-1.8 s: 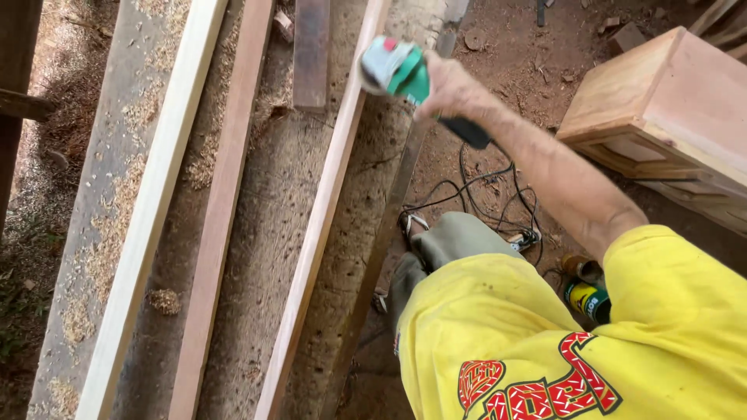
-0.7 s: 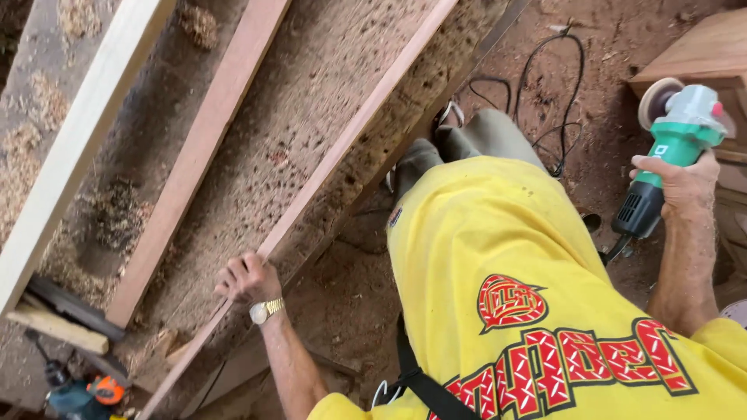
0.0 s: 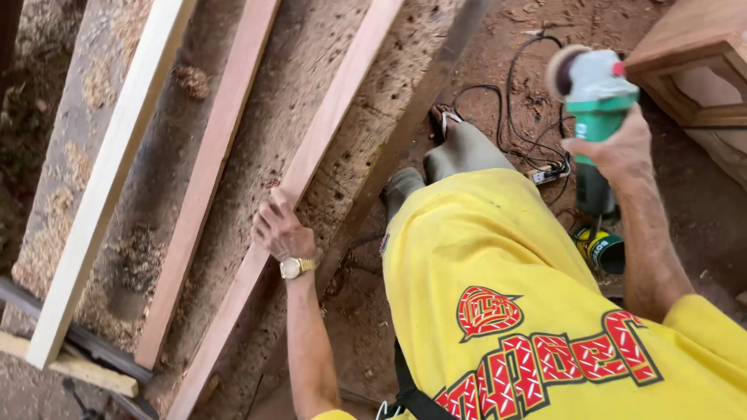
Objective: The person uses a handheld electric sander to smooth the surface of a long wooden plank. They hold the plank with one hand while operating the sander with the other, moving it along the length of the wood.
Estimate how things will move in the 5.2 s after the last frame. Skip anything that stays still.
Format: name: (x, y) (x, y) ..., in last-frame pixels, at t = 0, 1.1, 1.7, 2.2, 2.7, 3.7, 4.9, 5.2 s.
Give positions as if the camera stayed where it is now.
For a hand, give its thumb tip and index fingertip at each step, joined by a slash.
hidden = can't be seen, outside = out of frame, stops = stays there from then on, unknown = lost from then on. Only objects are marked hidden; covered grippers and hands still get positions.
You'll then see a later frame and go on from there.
green electric disc sander: (596, 124) (402, 120) outside outside outside (365, 152) (502, 80) (393, 141)
long thin pinkish wooden plank: (323, 126) (340, 145) (376, 98) (390, 92) (353, 87) (318, 172) (398, 52) (390, 65)
left hand: (282, 226)/(269, 194) (314, 206)/(292, 223) (307, 220)/(286, 240) (304, 225)/(285, 242) (297, 214)/(275, 236) (310, 190)/(297, 204) (353, 167)/(331, 178) (337, 186)/(323, 194)
right hand: (568, 143)/(609, 105) (425, 147)/(419, 108) (515, 17)/outside outside (501, 25)/outside (396, 173)/(383, 133) (503, 116)/(514, 66) (415, 162)/(409, 126)

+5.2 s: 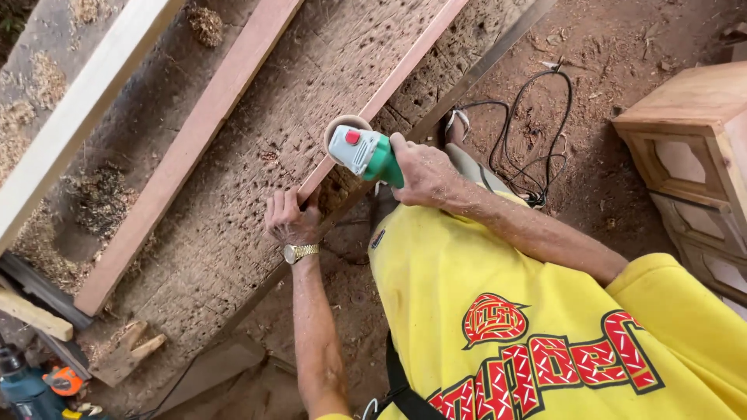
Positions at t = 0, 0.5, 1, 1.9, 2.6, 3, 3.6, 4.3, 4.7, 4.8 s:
green electric disc sander: (382, 162) (457, 115) (578, 29) (608, 6) (407, 128) (344, 195) (334, 199) (461, 85) (531, 20) (547, 6)
long thin pinkish wooden plank: (394, 79) (433, 57) (433, 73) (405, 103) (355, 123) (360, 104) (367, 99) (383, 98) stops
left hand: (312, 186)/(296, 192) (305, 192)/(298, 199) (309, 208)/(285, 216) (300, 222)/(279, 231) (307, 195)/(281, 196) (293, 194)/(267, 193) (294, 200)/(277, 196) (301, 203)/(290, 195) stops
right hand: (399, 188)/(401, 152) (469, 152)/(478, 109) (570, 70)/(600, 14) (595, 40)/outside (413, 160)/(421, 115) (365, 216)/(355, 182) (358, 220)/(348, 187) (469, 126)/(476, 76) (524, 64)/outside (538, 48)/outside

